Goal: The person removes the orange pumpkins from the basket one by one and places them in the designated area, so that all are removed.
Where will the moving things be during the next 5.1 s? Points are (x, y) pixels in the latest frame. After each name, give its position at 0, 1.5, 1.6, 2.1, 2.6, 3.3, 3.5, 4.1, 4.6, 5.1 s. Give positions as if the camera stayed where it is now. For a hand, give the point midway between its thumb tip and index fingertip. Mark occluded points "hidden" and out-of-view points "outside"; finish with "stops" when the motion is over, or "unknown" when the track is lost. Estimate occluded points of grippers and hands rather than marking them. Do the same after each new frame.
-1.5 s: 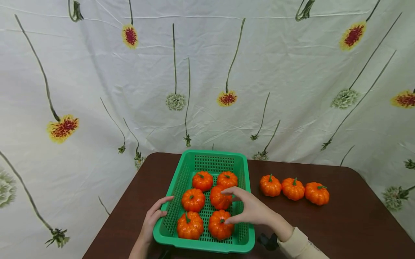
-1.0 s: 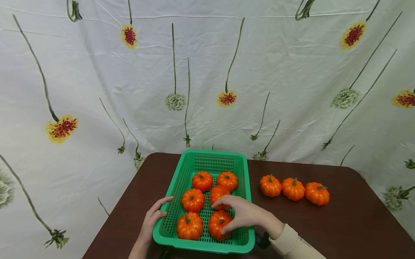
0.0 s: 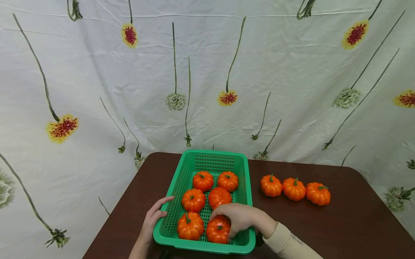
small orange pumpkin: (219, 229) (236, 201) (238, 200) (253, 195) (267, 198) (274, 206) (274, 207) stops
right hand: (211, 229) (230, 197) (232, 196) (248, 192) (261, 194) (266, 202) (267, 203) (268, 204) (272, 196) (260, 186)

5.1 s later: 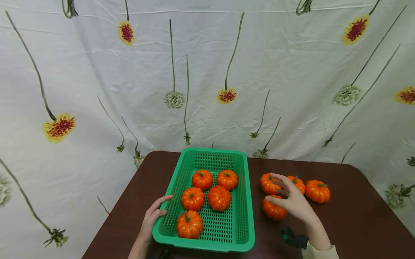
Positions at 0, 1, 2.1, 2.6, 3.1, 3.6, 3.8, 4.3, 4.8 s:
small orange pumpkin: (219, 198) (219, 198) (219, 198) (219, 199) (220, 199) (218, 199) (215, 197) (219, 187) (234, 183)
right hand: (259, 184) (209, 181) (200, 190) (203, 193) (205, 195) (205, 194) (203, 190) (211, 180) (227, 178)

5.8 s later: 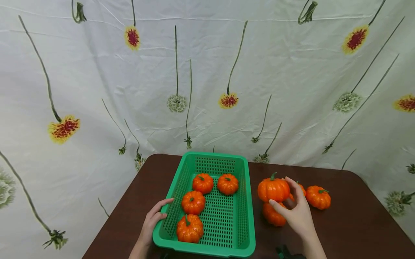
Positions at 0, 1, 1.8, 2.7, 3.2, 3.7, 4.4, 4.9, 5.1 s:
small orange pumpkin: (274, 191) (300, 201) (304, 212) stops
right hand: (269, 188) (294, 198) (298, 211) (296, 213) (302, 206) (288, 188) (245, 171) (217, 175) (208, 179)

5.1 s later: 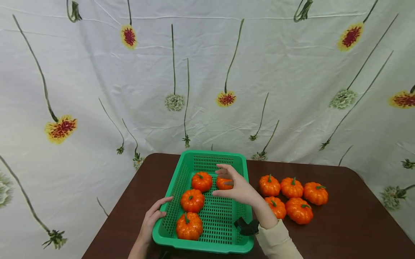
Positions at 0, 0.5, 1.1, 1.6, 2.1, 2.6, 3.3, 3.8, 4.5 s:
right hand: (207, 177) (195, 186) (188, 199) (187, 210) (187, 214) (187, 220) stops

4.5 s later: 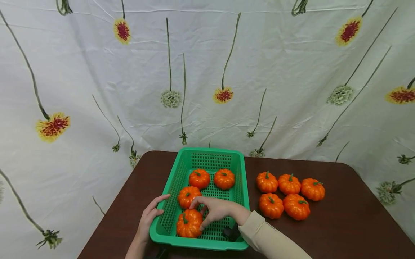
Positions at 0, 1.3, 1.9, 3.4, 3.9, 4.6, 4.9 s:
small orange pumpkin: (190, 224) (193, 202) (211, 195) (274, 179) (292, 181) (316, 190) (322, 195)
right hand: (187, 218) (193, 195) (212, 188) (275, 181) (293, 186) (315, 196) (321, 199)

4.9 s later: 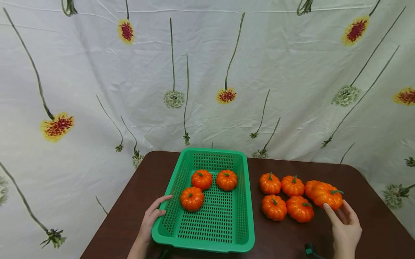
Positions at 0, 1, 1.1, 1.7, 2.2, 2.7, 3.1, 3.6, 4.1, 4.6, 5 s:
small orange pumpkin: (327, 197) (332, 207) (332, 208) (328, 213) stops
right hand: (326, 202) (330, 209) (331, 210) (325, 214) (325, 215) (335, 209) (326, 198) (311, 191) (276, 182) (248, 167) (230, 158)

